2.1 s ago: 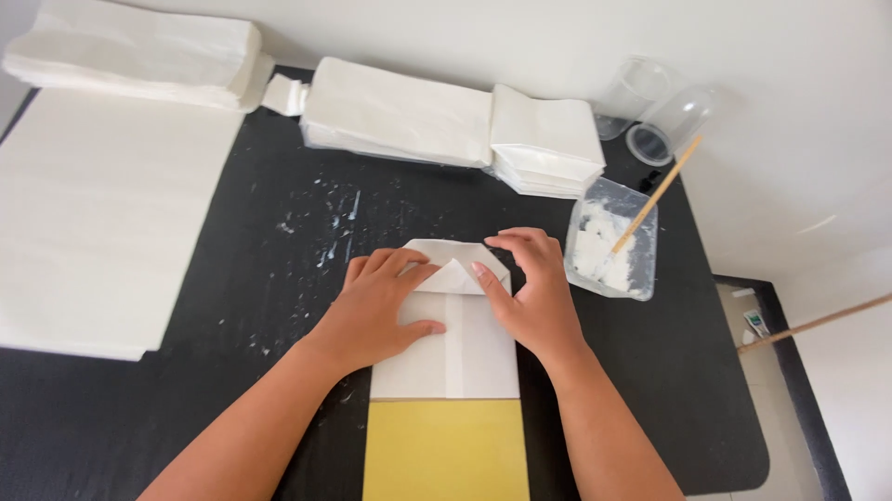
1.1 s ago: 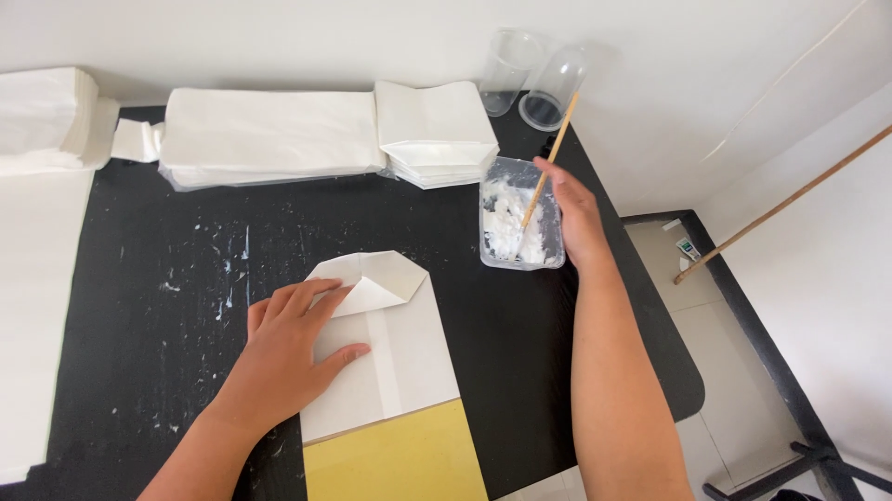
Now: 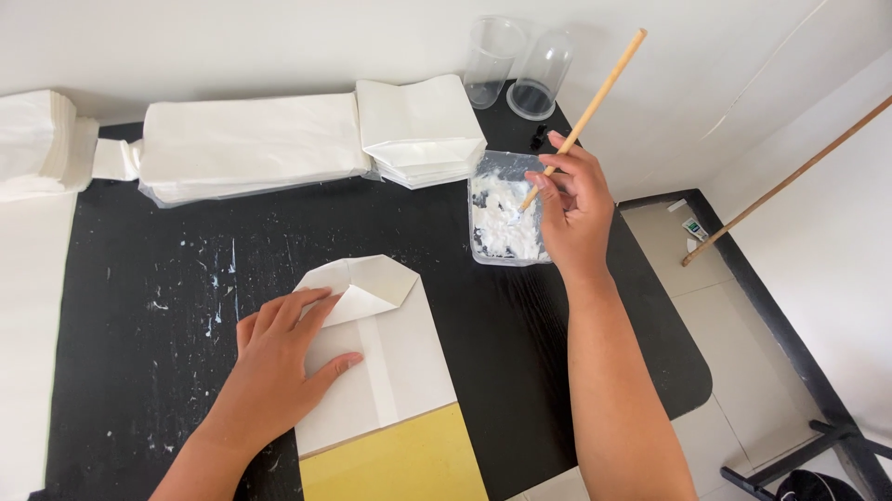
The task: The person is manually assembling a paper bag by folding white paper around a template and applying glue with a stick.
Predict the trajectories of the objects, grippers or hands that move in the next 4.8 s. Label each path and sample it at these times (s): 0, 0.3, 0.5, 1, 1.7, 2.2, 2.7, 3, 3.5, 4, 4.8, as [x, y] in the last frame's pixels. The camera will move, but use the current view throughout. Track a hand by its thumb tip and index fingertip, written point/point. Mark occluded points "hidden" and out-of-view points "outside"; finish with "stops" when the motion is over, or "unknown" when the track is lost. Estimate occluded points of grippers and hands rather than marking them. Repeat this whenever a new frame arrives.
wooden glue stick: [580, 125] [587, 130] [610, 122] [628, 124] [553, 170] [474, 207] [414, 248] [406, 250] [411, 251] [409, 251] [416, 264]
left hand: [354, 355]/[342, 295] [353, 356]/[342, 296] [352, 355]/[339, 294] [353, 355]/[341, 294] [385, 359]/[373, 291] [399, 379]/[371, 323] [419, 397]/[384, 327] [424, 401]/[387, 329] [426, 401]/[388, 331] [425, 401]/[390, 332] [429, 413]/[397, 342]
right hand: [544, 175]/[544, 164] [548, 177]/[550, 164] [554, 173]/[557, 161] [569, 167]/[590, 147] [541, 174]/[550, 164] [454, 225]/[462, 215] [382, 279]/[386, 258] [374, 284]/[379, 264] [374, 288]/[379, 268] [376, 287]/[380, 267] [375, 296]/[378, 279]

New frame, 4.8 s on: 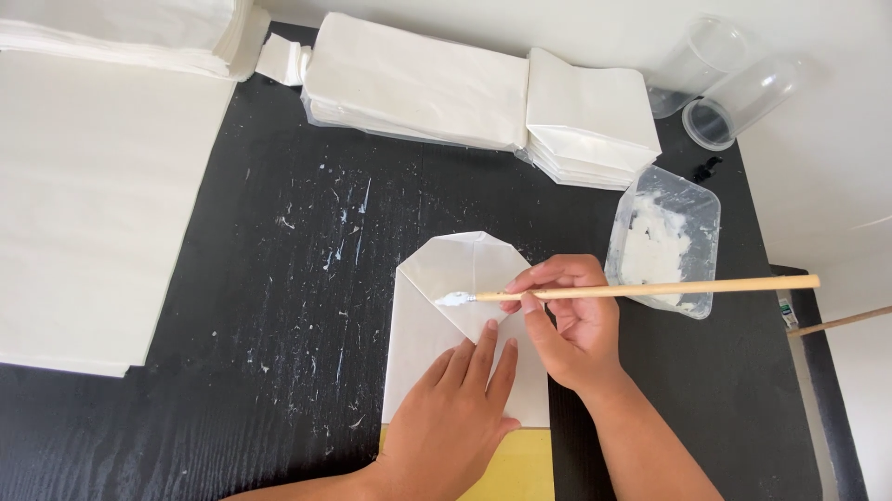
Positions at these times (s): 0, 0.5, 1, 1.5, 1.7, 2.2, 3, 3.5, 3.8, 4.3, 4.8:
wooden glue stick: [627, 291] [648, 297] [653, 294] [658, 287] [641, 293] [657, 287] [619, 263] [617, 248] [629, 249] [645, 240] [613, 245]
left hand: [514, 426]/[511, 345] [514, 432]/[511, 349] [516, 434]/[511, 351] [517, 432]/[511, 351] [517, 432]/[511, 352] [516, 432]/[509, 354] [515, 431]/[502, 351] [517, 431]/[501, 351] [516, 432]/[501, 353] [476, 359]/[463, 345] [463, 336]/[470, 328]
right hand: [524, 296]/[537, 280] [535, 307]/[543, 291] [549, 309]/[554, 295] [552, 303]/[560, 291] [542, 308]/[546, 295] [555, 304]/[561, 291] [533, 280]/[539, 266] [546, 271]/[549, 255] [555, 272]/[559, 258] [589, 253]/[592, 237] [563, 264]/[566, 244]

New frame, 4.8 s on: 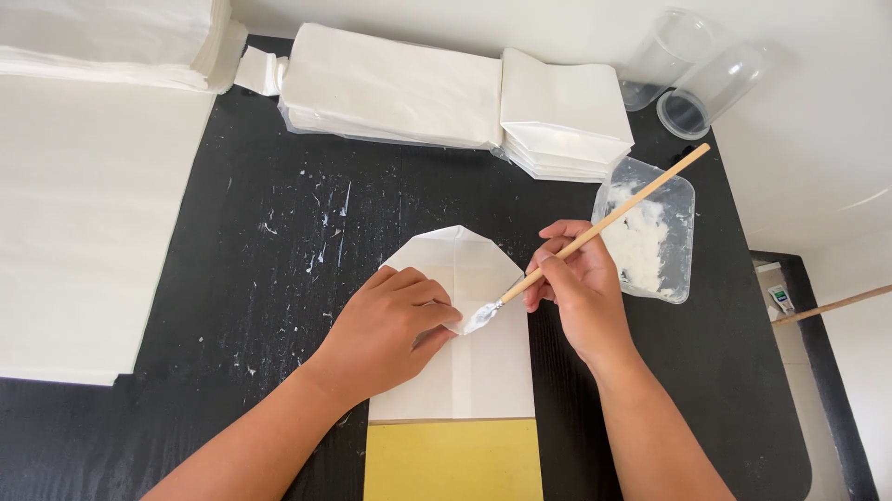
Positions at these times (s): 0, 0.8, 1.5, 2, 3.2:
wooden glue stick: [588, 235] [599, 233] [612, 223] [632, 219] [595, 234]
right hand: [542, 256]/[544, 237] [549, 252]/[553, 234] [551, 253]/[554, 237] [562, 249]/[567, 235] [538, 267]/[539, 246]

